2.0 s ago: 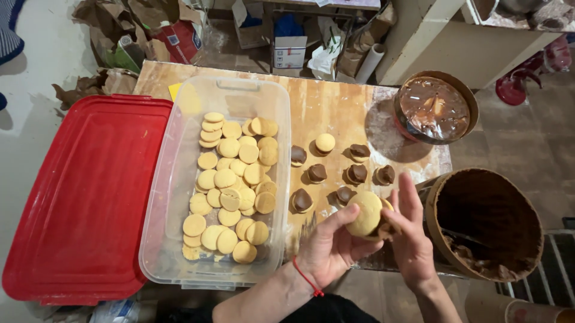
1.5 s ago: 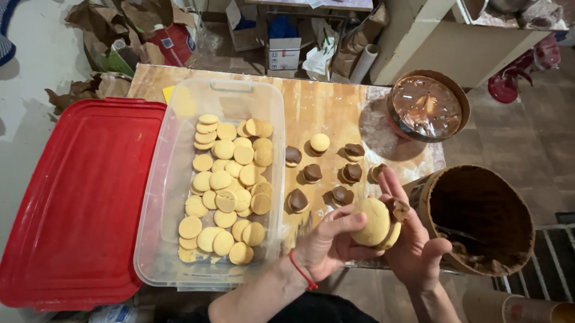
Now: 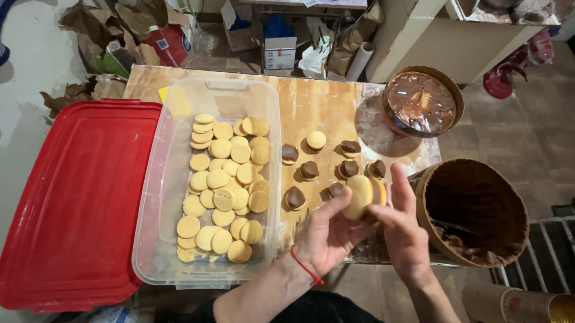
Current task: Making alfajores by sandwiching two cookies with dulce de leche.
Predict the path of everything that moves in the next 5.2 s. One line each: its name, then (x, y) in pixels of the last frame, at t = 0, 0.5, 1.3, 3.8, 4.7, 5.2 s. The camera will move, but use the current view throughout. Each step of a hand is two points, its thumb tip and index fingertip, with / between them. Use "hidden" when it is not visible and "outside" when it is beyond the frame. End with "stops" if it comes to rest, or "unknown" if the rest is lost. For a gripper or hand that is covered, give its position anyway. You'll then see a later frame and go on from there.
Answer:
filled alfajor sandwich cookie: (364, 197) (372, 212) (333, 148) (313, 130) stops
plain round cookie: hidden hidden hidden hidden (350, 204) (360, 222)
left hand: (348, 194)/(370, 192) (363, 207)/(382, 199) (319, 146)/(322, 145) (224, 117)/(227, 112) (316, 199)/(326, 184) (348, 212)/(342, 201)
right hand: (418, 231)/(373, 198) (446, 238)/(379, 193) (476, 278)/(497, 242) (431, 219)/(437, 195) (347, 224)/(351, 181) (354, 231)/(376, 207)

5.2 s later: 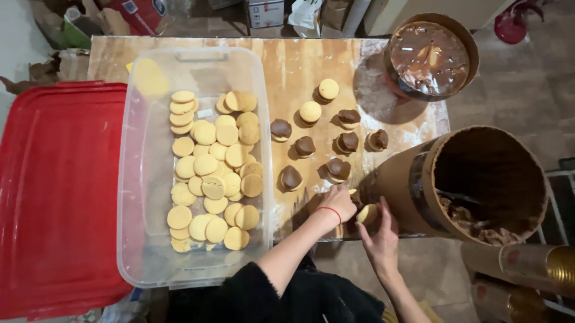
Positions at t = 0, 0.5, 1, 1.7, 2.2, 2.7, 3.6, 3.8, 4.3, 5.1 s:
cookie with dulce de leche: (354, 196) (358, 194) (372, 192) (380, 202) (382, 212) (384, 211) (375, 222) (380, 221) (379, 202) (374, 193)
plain round cookie: (367, 214) (371, 206) (383, 205) (384, 213) (382, 223) (382, 220) hidden hidden hidden hidden
left hand: (351, 200)/(345, 186) (345, 189)/(349, 192) (365, 181)/(360, 180) (374, 195)/(376, 195) (376, 231)/(376, 185) (379, 235)/(385, 189) (360, 224)/(383, 207) (364, 213)/(385, 203) (369, 196)/(388, 192) (353, 180)/(378, 185)
right hand: (359, 224)/(385, 198) (363, 218)/(397, 189) (375, 221)/(431, 190) (374, 224)/(428, 214) (390, 235)/(472, 171) (388, 233)/(454, 170) (467, 233)/(370, 184) (472, 245)/(382, 181) (423, 222)/(397, 184) (409, 226)/(379, 196)

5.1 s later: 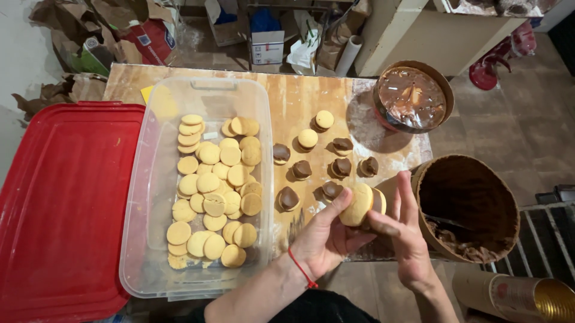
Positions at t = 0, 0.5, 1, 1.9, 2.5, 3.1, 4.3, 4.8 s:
cookie with dulce de leche: (363, 205) (369, 209) (373, 220) (374, 208) (373, 193) (327, 148) (295, 122) (289, 119)
left hand: (345, 193)/(367, 199) (359, 204)/(382, 199) (362, 212)/(382, 205) (364, 206)/(385, 201) (362, 192)/(380, 188) (317, 142)/(323, 141) (289, 115)/(276, 117) (299, 99)/(298, 95)
right hand: (393, 231)/(369, 210) (454, 242)/(386, 192) (460, 244)/(390, 187) (462, 262)/(390, 212) (450, 272)/(380, 234) (458, 277)/(468, 232) unknown

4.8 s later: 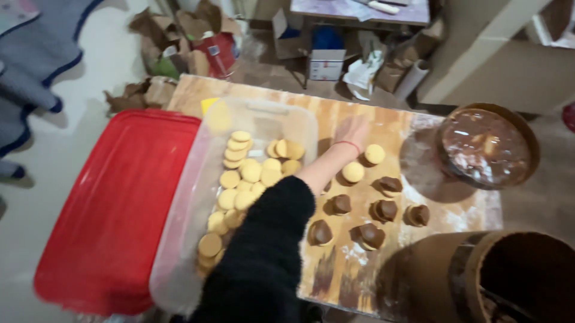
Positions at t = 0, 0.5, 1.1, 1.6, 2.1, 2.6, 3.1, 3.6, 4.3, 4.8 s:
cookie with dulce de leche: (321, 233) (321, 233) (321, 233) (321, 233) (321, 233) (321, 233) (320, 236) (319, 239) (353, 247) (369, 275)
plain round cookie: hidden hidden hidden (275, 140) (309, 286) (311, 234) (300, 231) (320, 239) (346, 263) (361, 296)
left hand: (354, 128)/(353, 124) (257, 124)/(258, 123) (273, 138)/(269, 131) (267, 146)/(265, 139) (293, 287)/(304, 283) (304, 322)/(308, 307) (319, 293)/(320, 279) (299, 241)/(305, 238) (345, 274)/(339, 240) (356, 317)/(355, 266)

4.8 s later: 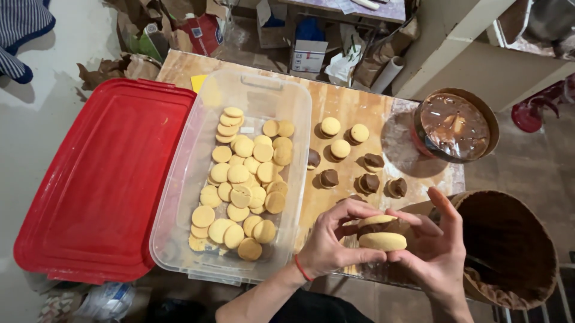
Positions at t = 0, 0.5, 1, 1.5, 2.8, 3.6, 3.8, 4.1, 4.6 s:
cookie with dulce de leche: (381, 231) (381, 244) (380, 234) (390, 248) (404, 243) (390, 223) (394, 227) (396, 241) (399, 249)
left hand: (381, 257)/(378, 216) (362, 240)/(378, 223) (360, 220)/(383, 222) (367, 227)/(389, 224) (381, 227)/(411, 232) (378, 219)/(402, 215) (373, 214)/(398, 213) (388, 237)/(414, 227) (387, 241)/(408, 226)
right hand: (392, 257)/(432, 191) (437, 265)/(387, 202) (440, 267)/(387, 211) (514, 248)/(466, 207) (487, 293)/(421, 224) (466, 290)/(409, 228) (443, 263)/(421, 207) (483, 288)/(411, 211) (485, 287)/(407, 214)

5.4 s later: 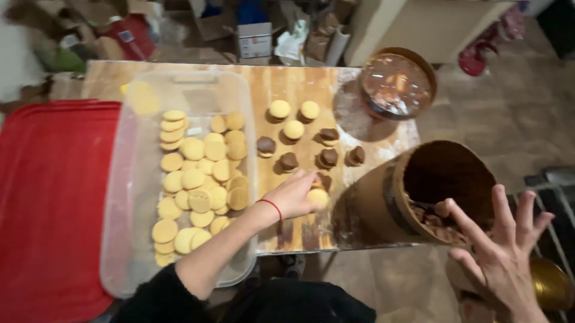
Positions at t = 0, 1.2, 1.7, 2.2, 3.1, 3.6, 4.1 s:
cookie with dulce de leche: (316, 198) (281, 192) stops
plain round cookie: hidden hidden hidden hidden (304, 170) (309, 164) (255, 151)
left hand: (324, 200)/(321, 178) (295, 179)/(296, 161) (167, 159)/(163, 155) (187, 145)/(194, 138) (301, 193)/(298, 157) (305, 209)/(291, 170) (277, 216)/(269, 195)
right hand: (463, 257)/(453, 210) (430, 272)/(434, 243) (421, 219)/(441, 191) (449, 224)/(459, 204) (299, 186)/(318, 136) (304, 179)/(315, 135) (264, 161)/(246, 130)

